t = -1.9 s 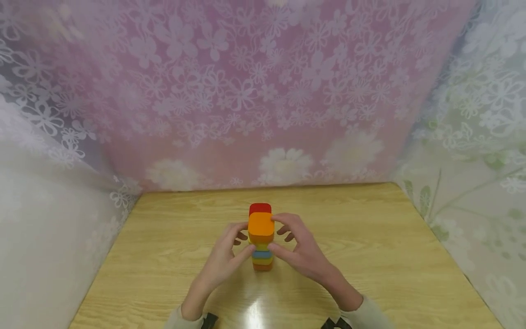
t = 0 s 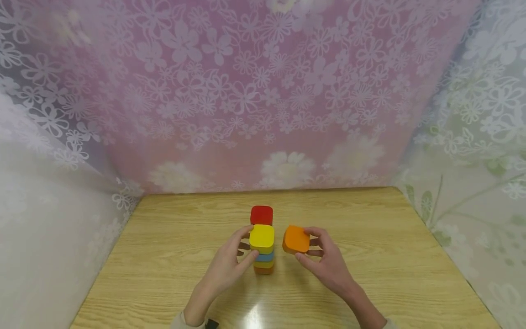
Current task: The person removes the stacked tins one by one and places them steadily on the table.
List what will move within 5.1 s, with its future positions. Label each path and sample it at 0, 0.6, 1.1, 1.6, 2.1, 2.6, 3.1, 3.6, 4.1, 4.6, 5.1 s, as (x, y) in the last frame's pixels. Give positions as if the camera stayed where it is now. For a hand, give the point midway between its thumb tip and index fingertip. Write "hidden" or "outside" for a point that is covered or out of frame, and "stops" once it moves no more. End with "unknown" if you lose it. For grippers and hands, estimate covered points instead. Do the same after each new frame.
orange square tin: (296, 239) (293, 250) (286, 258) (284, 260) (283, 261) (283, 261) stops
right hand: (305, 242) (300, 251) (293, 258) (291, 259) (291, 259) (290, 258) (295, 259) (303, 252) (302, 238) (283, 234) (278, 240)

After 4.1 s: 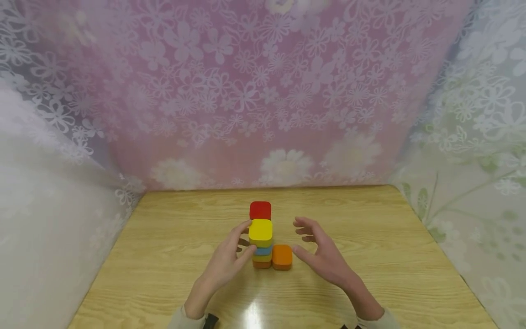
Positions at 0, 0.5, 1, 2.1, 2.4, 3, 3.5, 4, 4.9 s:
yellow square tin: (261, 233) (261, 233) (261, 233) (261, 233) (261, 233) (269, 234) (277, 236) (293, 238) (302, 255)
right hand: (299, 232) (281, 228) (276, 234) (270, 233) (270, 233) (278, 232) (284, 234) (302, 238) (309, 254)

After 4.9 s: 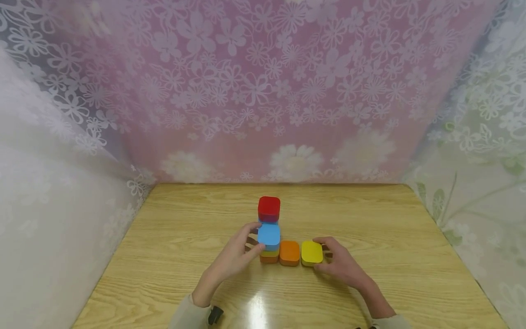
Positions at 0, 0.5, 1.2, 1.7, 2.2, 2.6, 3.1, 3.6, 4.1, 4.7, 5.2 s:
right hand: (318, 252) (316, 252) (316, 250) (317, 248) (310, 237) (290, 234) (278, 235) (274, 241) (274, 242) (276, 243) (288, 244)

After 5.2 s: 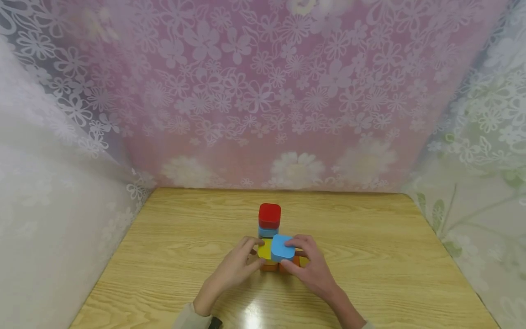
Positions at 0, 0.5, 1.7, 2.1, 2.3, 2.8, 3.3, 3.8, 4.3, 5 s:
blue square tin: (283, 249) (302, 249) (337, 257) (335, 262) (334, 262) (332, 261) (331, 262) (330, 261) (330, 262) (332, 265)
right hand: (288, 251) (309, 252) (343, 260) (341, 265) (341, 265) (338, 266) (338, 265) (337, 266) (336, 259) (302, 249)

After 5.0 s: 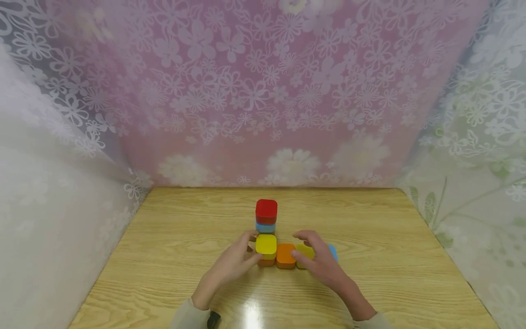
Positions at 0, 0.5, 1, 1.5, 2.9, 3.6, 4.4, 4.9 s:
yellow square tin: (266, 247) (266, 247) (267, 246) (267, 246) (329, 239) (352, 252) (349, 255) (348, 255)
right hand: (298, 243) (277, 243) (274, 248) (274, 249) (336, 240) (359, 252) (356, 255) (354, 254)

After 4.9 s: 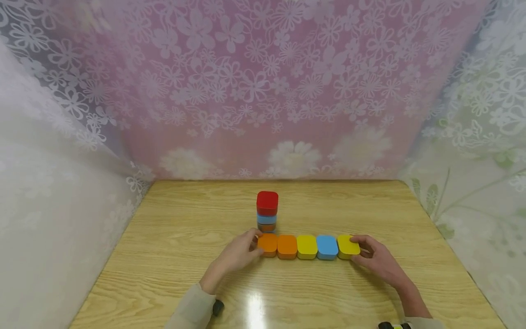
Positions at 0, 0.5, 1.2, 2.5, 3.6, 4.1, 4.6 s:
left hand: (269, 242) (269, 242) (260, 243) (262, 212) (274, 210) stops
right hand: (355, 247) (353, 247) (352, 246) (315, 226) (275, 202) (274, 203) (281, 204)

